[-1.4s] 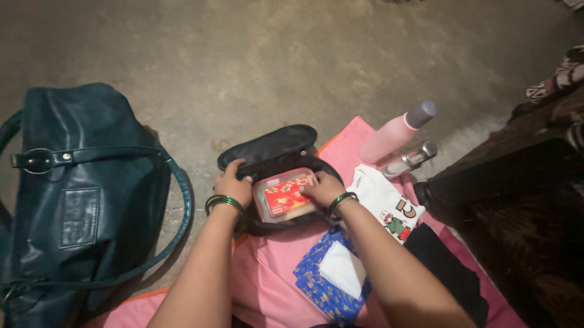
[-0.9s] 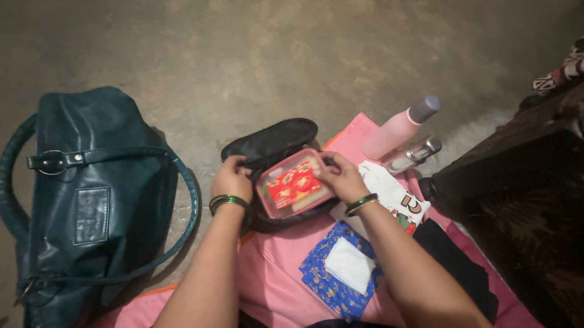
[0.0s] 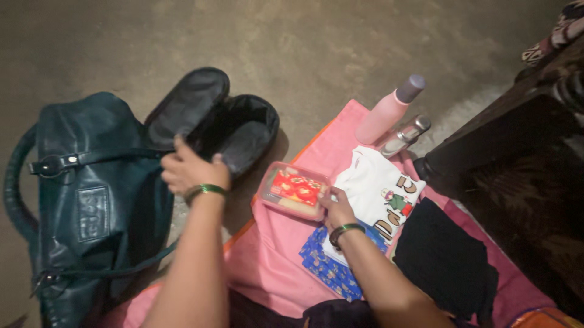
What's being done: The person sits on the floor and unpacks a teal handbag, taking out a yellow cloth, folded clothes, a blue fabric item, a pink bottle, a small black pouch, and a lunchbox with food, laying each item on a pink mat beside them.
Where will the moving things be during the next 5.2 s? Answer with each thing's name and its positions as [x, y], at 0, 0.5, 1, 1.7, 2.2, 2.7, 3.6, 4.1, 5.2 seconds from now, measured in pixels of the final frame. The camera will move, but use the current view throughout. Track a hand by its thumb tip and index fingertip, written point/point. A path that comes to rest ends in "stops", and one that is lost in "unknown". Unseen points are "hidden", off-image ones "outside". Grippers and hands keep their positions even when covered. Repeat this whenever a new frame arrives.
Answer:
red lunchbox with food: [294, 194] [285, 186] [286, 191] [290, 183] [287, 184] stops
clear lunchbox lid with red label: [295, 189] [287, 180] [287, 170] [337, 158] [300, 136] stops
small crumpled packet: hidden hidden hidden hidden [292, 187] [289, 188] [307, 153] [302, 190] [298, 188]
left hand: [218, 160]/[181, 139] [262, 190]/[249, 177] [241, 171]/[258, 178] [283, 199]/[277, 184] [285, 208]/[285, 196] [292, 225]/[282, 194] [302, 229]/[297, 199] [278, 202]/[281, 195] [227, 161]/[241, 162]
right hand: [322, 195]/[327, 188] [307, 219]/[291, 185] [313, 195]/[298, 171] [358, 169]/[357, 158] [317, 168]/[314, 161] [296, 185]/[286, 179] [313, 156]/[315, 148] [307, 188]/[308, 182] [341, 193]/[338, 187]

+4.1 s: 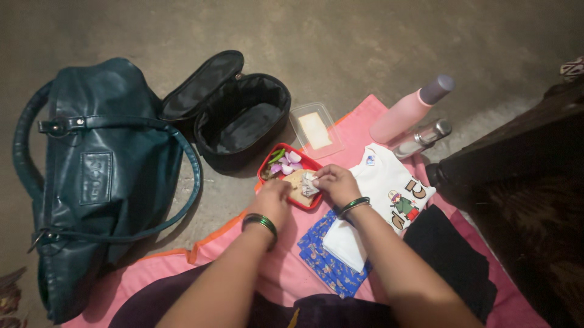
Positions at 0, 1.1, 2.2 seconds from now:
left hand: [284, 193]/[288, 186] [238, 145]/[252, 147] [278, 265]/[277, 254]
right hand: [315, 183]/[317, 177] [349, 192]/[348, 186] [453, 317]/[452, 303]

